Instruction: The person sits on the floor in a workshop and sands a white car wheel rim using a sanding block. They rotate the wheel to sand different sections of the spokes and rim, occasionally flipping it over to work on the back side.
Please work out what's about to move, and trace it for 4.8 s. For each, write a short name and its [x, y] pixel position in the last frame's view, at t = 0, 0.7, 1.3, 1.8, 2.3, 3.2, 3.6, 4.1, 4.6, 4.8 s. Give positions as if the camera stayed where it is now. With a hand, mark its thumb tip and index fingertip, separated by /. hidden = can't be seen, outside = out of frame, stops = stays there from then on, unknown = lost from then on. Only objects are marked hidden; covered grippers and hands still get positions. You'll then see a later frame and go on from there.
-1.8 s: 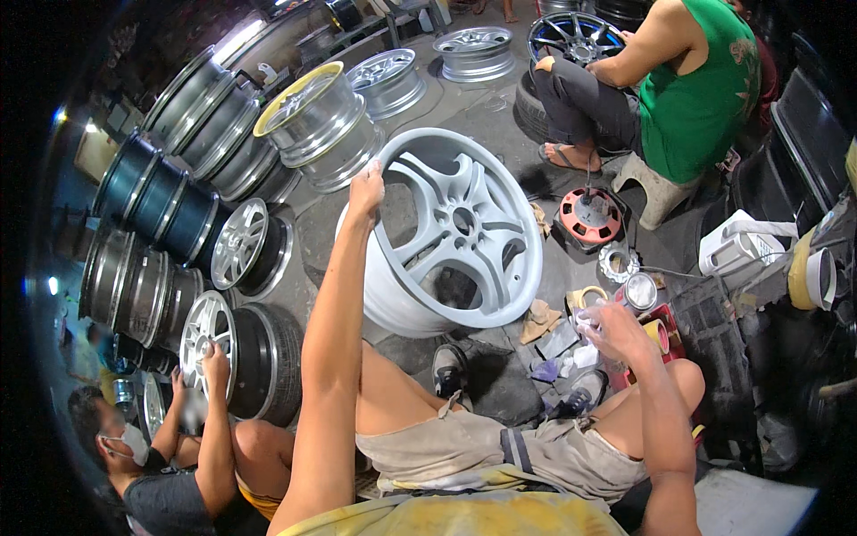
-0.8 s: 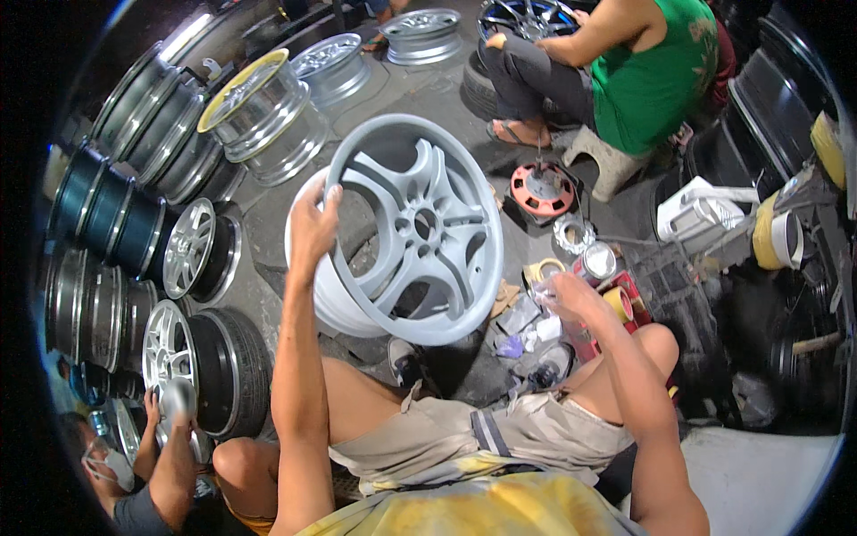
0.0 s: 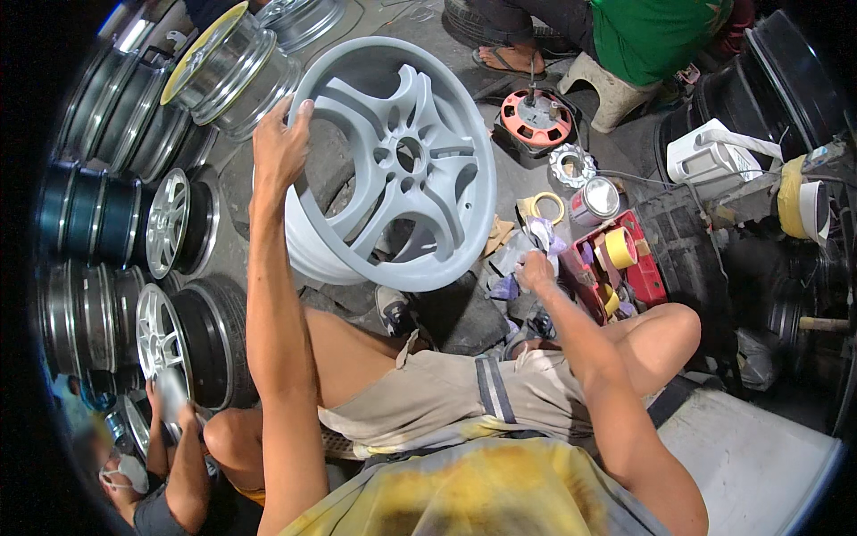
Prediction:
white-grey primed wheel rim: [392, 163] [394, 163] [401, 162] [398, 163] [400, 160] [391, 158] [380, 164] stops
purple sandpaper piece: hidden hidden [519, 308] [530, 277] [546, 243] [527, 225] [404, 275] [401, 274] [385, 250] [414, 279]
left hand: [309, 102]/[295, 96] [308, 95]/[309, 89] [315, 89]/[313, 85] [312, 91]/[311, 84] [312, 92]/[307, 88] [319, 91]/[318, 80] [313, 100]/[313, 86] [311, 107]/[315, 94] [325, 98]/[331, 86] [322, 99]/[329, 87]
right hand: [516, 269]/[523, 264] [535, 265]/[540, 262] [520, 311]/[524, 306] [521, 287]/[526, 279] [539, 250]/[546, 237] [530, 226]/[528, 222] [413, 281]/[396, 271] [409, 282]/[391, 275] [379, 262]/[382, 254] [421, 288]/[403, 279]

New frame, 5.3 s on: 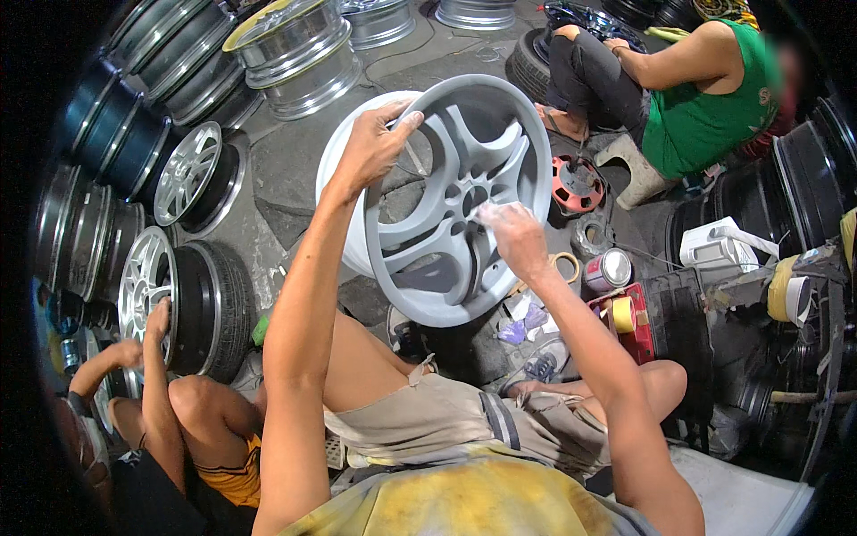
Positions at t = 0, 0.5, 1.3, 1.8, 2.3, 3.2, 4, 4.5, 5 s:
purple sandpaper piece: [483, 214] [484, 216] [489, 205] [479, 217] [499, 222] [498, 222] [497, 201] stops
right hand: [499, 225]/[487, 206] [491, 225]/[483, 215] [495, 219]/[492, 213] [478, 221]/[472, 212] [493, 223]/[498, 215] [490, 215]/[492, 219] [489, 201]/[498, 209] stops

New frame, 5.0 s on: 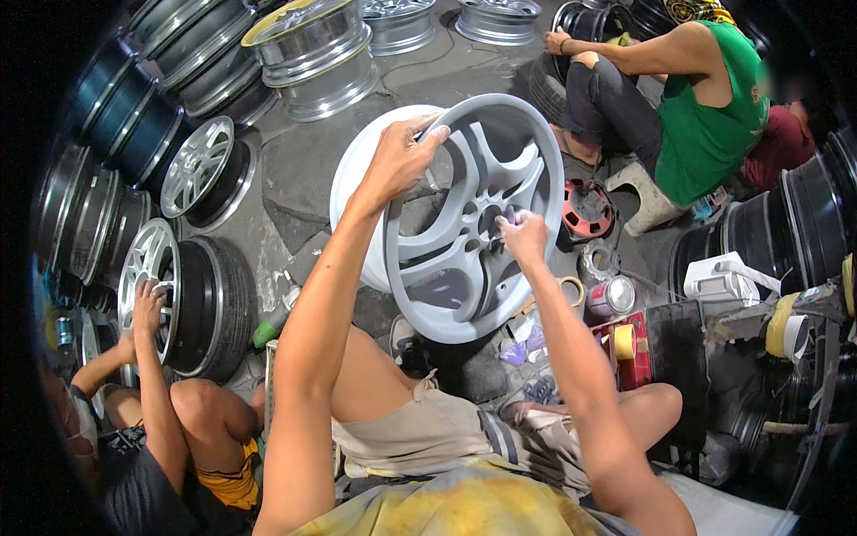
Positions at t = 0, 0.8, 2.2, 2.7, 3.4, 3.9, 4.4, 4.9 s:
purple sandpaper piece: [509, 218] [493, 241] [492, 228] [496, 238] [531, 225] [534, 298] [515, 281] [532, 294]
left hand: [444, 132]/[447, 121] [443, 135]/[446, 121] [446, 134]/[450, 122] [444, 134]/[448, 124] [440, 132]/[444, 123] [434, 133]/[433, 121] [413, 156]/[412, 133] [440, 128]/[432, 141]
right hand: [498, 220]/[503, 226] [497, 249]/[492, 239] [493, 236]/[492, 234] [502, 249]/[492, 233] [533, 220]/[527, 221] [540, 287]/[531, 292] [511, 282]/[510, 281] [523, 293]/[528, 296]

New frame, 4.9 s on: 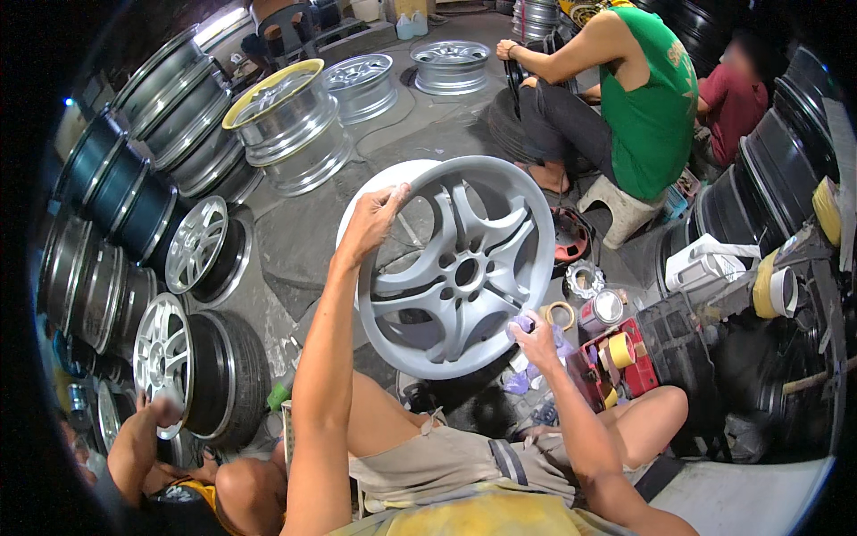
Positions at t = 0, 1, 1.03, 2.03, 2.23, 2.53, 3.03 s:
purple sandpaper piece: [521, 324] [516, 346] stops
left hand: [407, 190]/[403, 202] [377, 186]/[382, 193] [377, 186]/[382, 194] [381, 188]/[384, 194] [371, 179]/[384, 193] [346, 174]/[381, 195] [352, 175]/[387, 195]
right hand: [512, 325]/[518, 327] [510, 343]/[515, 348] stops

